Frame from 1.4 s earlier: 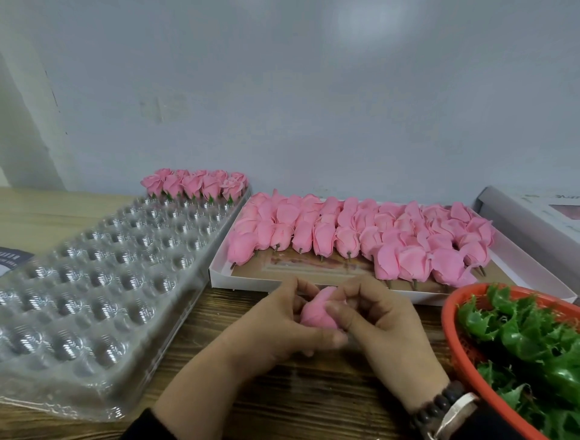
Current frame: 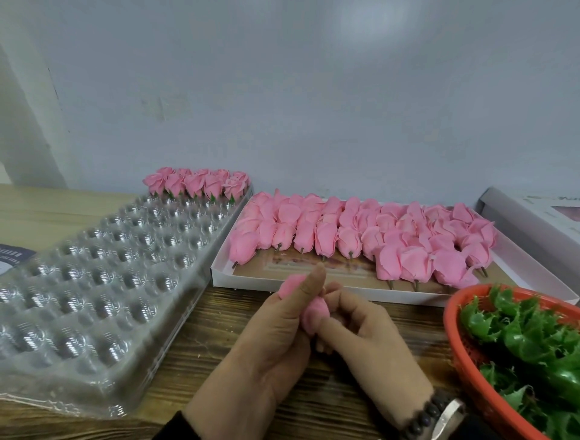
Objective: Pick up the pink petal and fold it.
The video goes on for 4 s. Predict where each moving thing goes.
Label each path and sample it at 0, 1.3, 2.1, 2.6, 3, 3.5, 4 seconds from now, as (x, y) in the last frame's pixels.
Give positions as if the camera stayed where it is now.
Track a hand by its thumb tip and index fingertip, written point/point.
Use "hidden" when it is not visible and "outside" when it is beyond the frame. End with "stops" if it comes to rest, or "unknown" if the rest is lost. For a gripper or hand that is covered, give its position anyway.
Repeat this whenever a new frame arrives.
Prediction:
pink rose bud: (304, 301) (316, 318) (319, 297) (321, 306) (324, 305) hidden hidden
left hand: (329, 273)/(339, 297) (342, 337)/(322, 236) (325, 309)/(317, 295) (319, 309)/(320, 300) (326, 303)/(324, 295) unknown
right hand: (294, 311)/(305, 323) (304, 319)/(304, 315) (317, 303)/(329, 270) (312, 327)/(308, 290) (325, 312)/(324, 293) unknown

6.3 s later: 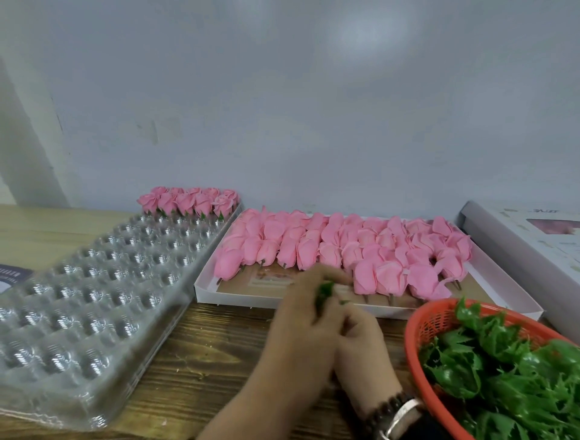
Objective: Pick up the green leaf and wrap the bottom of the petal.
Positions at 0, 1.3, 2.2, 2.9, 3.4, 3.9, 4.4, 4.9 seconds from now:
pink rose bud: hidden (298, 305) (302, 305) (292, 318) (287, 339) (230, 302) (257, 307) (246, 308)
green leaf calyx: hidden (275, 302) (280, 301) (272, 322) (264, 320) (255, 319) (277, 328) (268, 328)

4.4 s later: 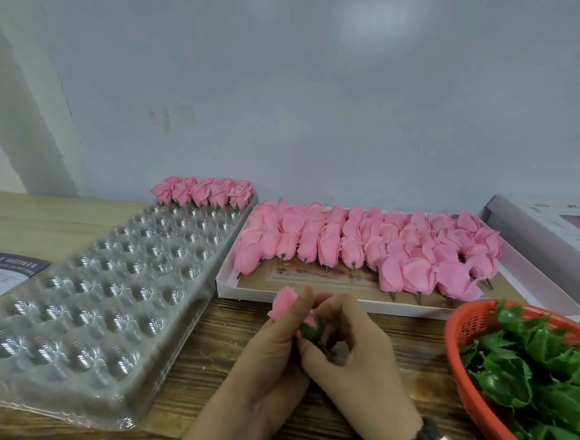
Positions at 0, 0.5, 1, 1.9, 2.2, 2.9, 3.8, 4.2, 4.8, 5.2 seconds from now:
pink rose bud: (290, 308) (279, 310) (283, 309) (279, 302) (308, 315) (322, 330) (317, 330) (324, 335) (330, 337) (335, 343)
left hand: (317, 295)/(339, 304) (309, 291)/(324, 304) (314, 293)/(330, 301) (324, 296)/(333, 305) (328, 321)/(334, 309) (347, 351)/(319, 254) (330, 342)/(342, 359) (346, 350)/(344, 309) (356, 347)/(362, 360) (358, 346)/(371, 346)
right hand: (291, 343)/(308, 327) (284, 350)/(302, 324) (286, 350)/(302, 315) (297, 331)/(301, 311) (298, 338)/(301, 291) (302, 334)/(309, 322) (300, 343)/(303, 300) (316, 336)/(314, 335) (348, 300)/(315, 292) (299, 334)/(289, 317)

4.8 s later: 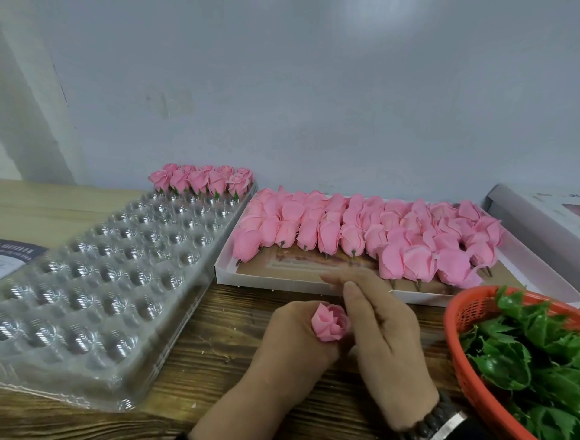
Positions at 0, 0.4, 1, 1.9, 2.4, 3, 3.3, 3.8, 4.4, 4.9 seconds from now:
pink rose bud: (330, 322) (336, 327) (322, 317) (271, 292) (288, 295) (298, 293) (306, 295) (339, 330) (338, 336) (270, 284)
green leaf calyx: hidden hidden hidden (303, 313) (319, 316) (322, 319) hidden hidden hidden (298, 309)
left hand: (356, 332)/(362, 344) (359, 331)/(371, 330) (350, 321)/(360, 335) (313, 274)/(326, 269) (339, 288)/(343, 283) (346, 294)/(349, 299) (341, 300)/(340, 304) (367, 336)/(376, 332) (359, 341)/(376, 335) (309, 277)/(315, 283)
right hand: (350, 283)/(316, 276) (300, 317)/(289, 301) (329, 298)/(308, 270) (289, 332)/(301, 296) (295, 324)/(294, 302) (293, 329)/(296, 319) (329, 294)/(328, 267) (347, 288)/(304, 288) (339, 289)/(298, 292) (312, 310)/(319, 291)

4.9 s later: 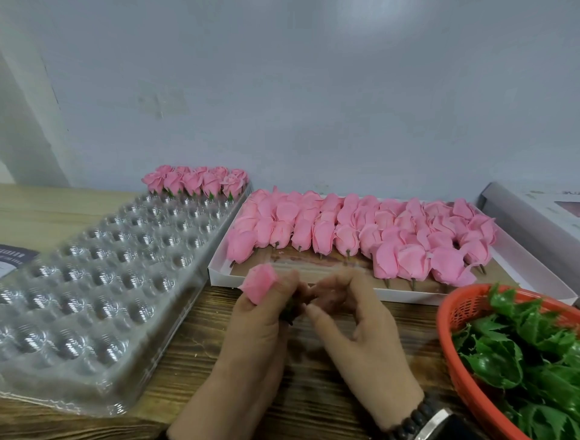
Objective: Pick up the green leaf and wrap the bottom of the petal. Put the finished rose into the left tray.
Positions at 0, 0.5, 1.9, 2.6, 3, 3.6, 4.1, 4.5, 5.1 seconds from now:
pink rose bud: (262, 285) (272, 292) (308, 280) (293, 291) (211, 170) hidden hidden hidden hidden
green leaf calyx: (290, 310) (298, 313) (330, 305) (311, 314) (233, 190) hidden hidden hidden hidden
left hand: (301, 278)/(308, 284) (304, 278)/(326, 278) (330, 299)/(331, 290) (311, 298)/(313, 292) (232, 171)/(229, 174) unknown
right hand: (304, 311)/(311, 292) (287, 333)/(294, 303) (306, 309)/(323, 304) (299, 331)/(308, 310) (302, 326)/(305, 294) unknown

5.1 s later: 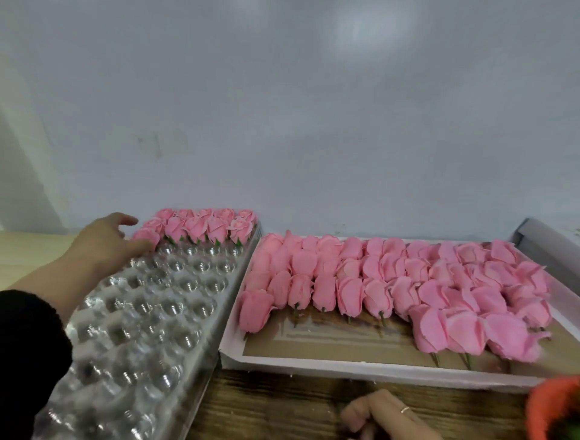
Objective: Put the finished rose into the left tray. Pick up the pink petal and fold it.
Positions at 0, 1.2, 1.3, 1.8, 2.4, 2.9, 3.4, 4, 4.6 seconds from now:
pink rose bud: (256, 310) hidden hidden (329, 384) (370, 421) (364, 419) (348, 434) (329, 420) (340, 430)

